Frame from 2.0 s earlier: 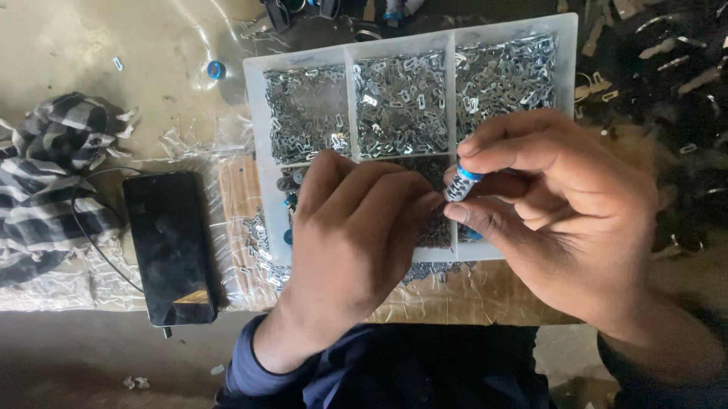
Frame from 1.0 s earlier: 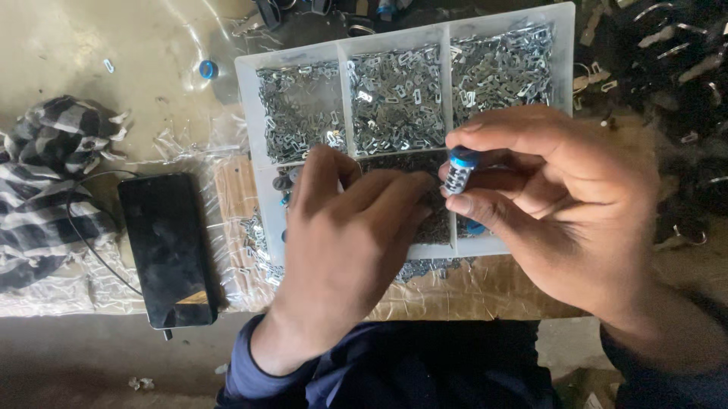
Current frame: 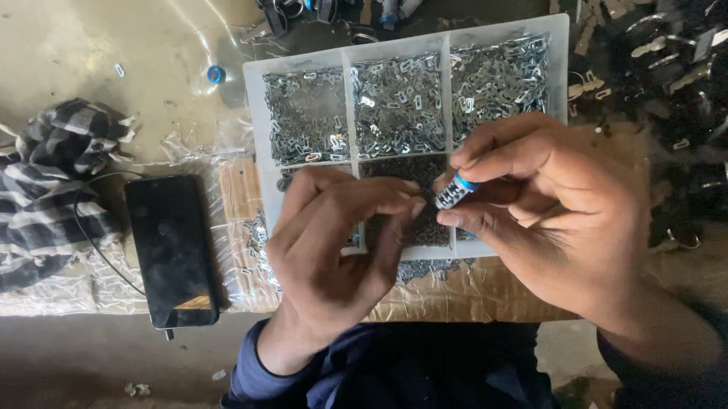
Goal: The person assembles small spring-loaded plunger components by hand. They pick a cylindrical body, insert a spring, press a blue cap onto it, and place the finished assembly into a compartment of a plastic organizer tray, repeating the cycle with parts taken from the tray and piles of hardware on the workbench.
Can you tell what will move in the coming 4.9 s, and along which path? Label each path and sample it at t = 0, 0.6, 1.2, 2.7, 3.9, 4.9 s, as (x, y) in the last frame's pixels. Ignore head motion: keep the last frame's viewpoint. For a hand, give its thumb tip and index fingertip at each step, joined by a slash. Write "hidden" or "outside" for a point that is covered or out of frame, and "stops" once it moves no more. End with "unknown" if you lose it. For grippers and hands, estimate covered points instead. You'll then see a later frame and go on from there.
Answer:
blue-capped lock cylinder: (455, 191) (565, 262) (488, 341) (519, 330) (640, 351) (509, 366)
black-headed keys on a ring: hidden hidden hidden (706, 248) (578, 278) (578, 278)
left hand: (409, 192)/(400, 185) (376, 291)/(372, 278) (712, 6)/outside (666, 253)/(722, 248) outside (429, 338)/(440, 327)
right hand: (457, 203)/(471, 171) (569, 274)/(587, 231) (482, 348)/(491, 326) (515, 349)/(531, 314) (610, 374)/(669, 337) (495, 390)/(519, 350)

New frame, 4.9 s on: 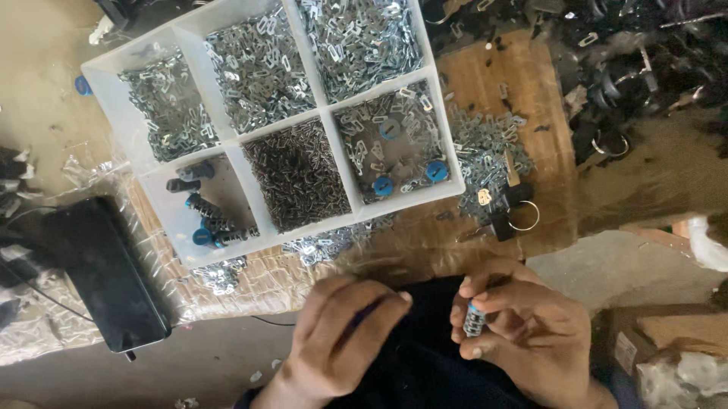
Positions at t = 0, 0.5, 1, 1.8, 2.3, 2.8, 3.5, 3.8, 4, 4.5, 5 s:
blue-capped lock cylinder: (474, 318) (445, 312) (439, 339) (433, 322) (424, 320) (447, 324) (422, 328) (431, 363) (483, 318) (434, 319) (417, 362)
left hand: (390, 307)/(393, 294) (433, 337)/(440, 319) (428, 336)/(414, 306) (346, 303)/(335, 298) (405, 337)/(403, 331) (376, 309)/(371, 273) (414, 330)/(407, 326) (429, 374)/(426, 352) (447, 305)/(446, 276) (373, 307)/(364, 297) (420, 366)/(413, 338)
right hand: (466, 345)/(480, 301) (447, 340)/(447, 299) (449, 360)/(441, 331) (436, 346)/(441, 284) (426, 347)/(427, 303) (448, 347)/(451, 305) (428, 348)/(424, 305) (437, 368)/(426, 332) (479, 343)/(484, 298) (436, 343)/(441, 290) (434, 369)/(420, 341)

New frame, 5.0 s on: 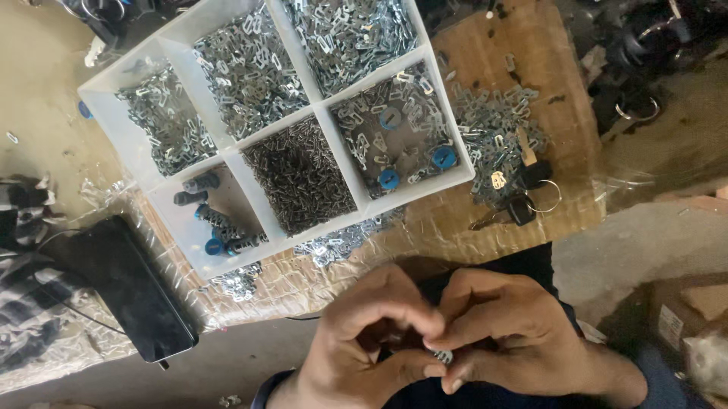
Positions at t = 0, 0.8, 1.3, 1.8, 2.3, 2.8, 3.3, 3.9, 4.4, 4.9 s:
blue-capped lock cylinder: (441, 354) (463, 311) (416, 314) (394, 334) (417, 329) (406, 309) (438, 347) (597, 216) (416, 304) (438, 298)
black-headed keys on a ring: (528, 193) (528, 193) (528, 193) (528, 193) (528, 193) (528, 193) (528, 193) (487, 247) (374, 349) (348, 327)
left hand: (445, 359)/(434, 331) (449, 329)/(432, 324) (379, 352)/(368, 339) (331, 290)/(274, 261) (333, 308)/(300, 278) (390, 339)/(373, 340) (446, 367)/(432, 325) (472, 268)/(463, 249) (386, 341)/(382, 326) (392, 319)/(377, 304)
right hand: (460, 360)/(442, 333) (468, 338)/(466, 291) (417, 339)/(413, 294) (407, 359)/(386, 311) (423, 347)/(406, 298) (414, 333)/(404, 283) (458, 374)/(439, 334) (606, 237)/(613, 208) (427, 292)/(426, 279) (452, 303)/(439, 279)

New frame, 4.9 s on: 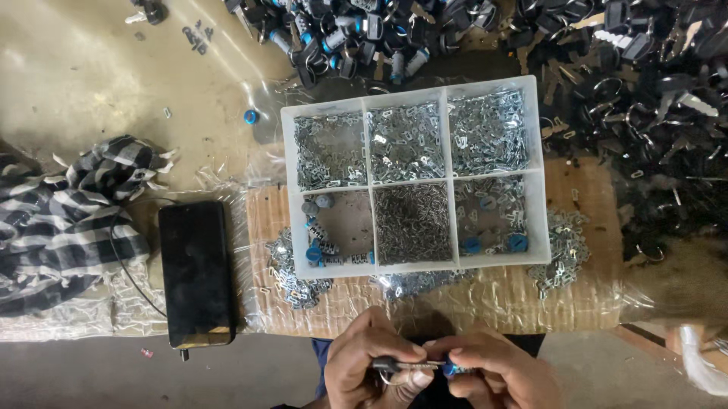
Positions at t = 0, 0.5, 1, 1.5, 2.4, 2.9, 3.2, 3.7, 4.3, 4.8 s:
blue-capped lock cylinder: (453, 368) (462, 335) (451, 321) (445, 327) (466, 339) (439, 365) (424, 377) (447, 394) hidden hidden
black-headed keys on a ring: (390, 367) (423, 354) (439, 356) (427, 359) (403, 390) (423, 378) (418, 380) (405, 385) hidden hidden
left hand: (430, 370)/(415, 354) (417, 363)/(415, 348) (443, 347)/(445, 338) (445, 344)/(432, 345) (414, 374)/(412, 373) (422, 369)/(413, 364) (442, 375)/(424, 336) (416, 397)/(424, 371) (315, 229)/(320, 214) (445, 270)/(441, 247)
right hand: (464, 376)/(459, 350) (462, 339)/(472, 324) (465, 335)/(460, 320) (457, 347)/(455, 325) (458, 341)/(473, 322) (432, 371)/(443, 350) (422, 385)/(431, 358) (454, 392)/(461, 365) (435, 205)/(435, 192) (465, 235)/(449, 223)

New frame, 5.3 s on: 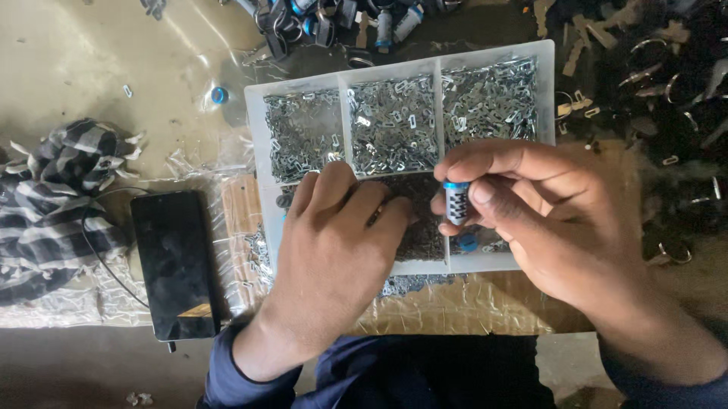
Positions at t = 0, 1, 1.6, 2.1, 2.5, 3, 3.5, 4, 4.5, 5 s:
blue-capped lock cylinder: (457, 202) (445, 235) (448, 212) (448, 219) (446, 233) (445, 234) (439, 239) (429, 241) (429, 264) (456, 197)
left hand: (401, 228)/(403, 216) (427, 237)/(417, 226) (419, 216)/(413, 192) (422, 231)/(414, 224) (429, 234)/(417, 223) (422, 241)/(412, 222) (427, 254)/(406, 246) (426, 255)/(403, 236) (429, 283)/(405, 252) (424, 216)/(414, 204)
right hand: (475, 200)/(454, 171) (447, 258)/(459, 216) (453, 234)/(459, 191) (458, 232)/(462, 198) (448, 253)/(459, 215) (449, 249)/(459, 209) (440, 245)/(451, 223) (436, 253)/(438, 232) (440, 276)/(435, 251) (461, 222)/(461, 173)

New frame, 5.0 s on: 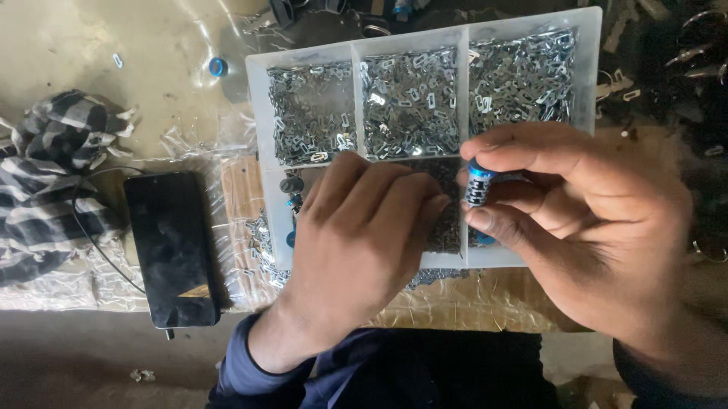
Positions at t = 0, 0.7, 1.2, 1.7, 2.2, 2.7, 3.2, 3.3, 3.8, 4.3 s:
blue-capped lock cylinder: (478, 185) (469, 201) (463, 217) (469, 196) (471, 195) (466, 203) (463, 218) (463, 218) (488, 177) (467, 209)
left hand: (440, 205)/(429, 191) (443, 216)/(435, 203) (448, 235)/(433, 218) (433, 215)/(432, 196) (448, 221)/(432, 214) (428, 218)/(395, 207) (440, 229)/(390, 249) (447, 229)/(397, 244) (442, 213)/(453, 191) (447, 234)/(428, 199)
right hand: (481, 212)/(486, 158) (478, 220)/(481, 178) (470, 230)/(476, 199) (478, 214)/(481, 164) (478, 219)/(484, 172) (471, 227)/(480, 180) (464, 250)/(478, 205) (464, 251)/(478, 207) (491, 204)/(503, 152) (471, 222)/(473, 189)

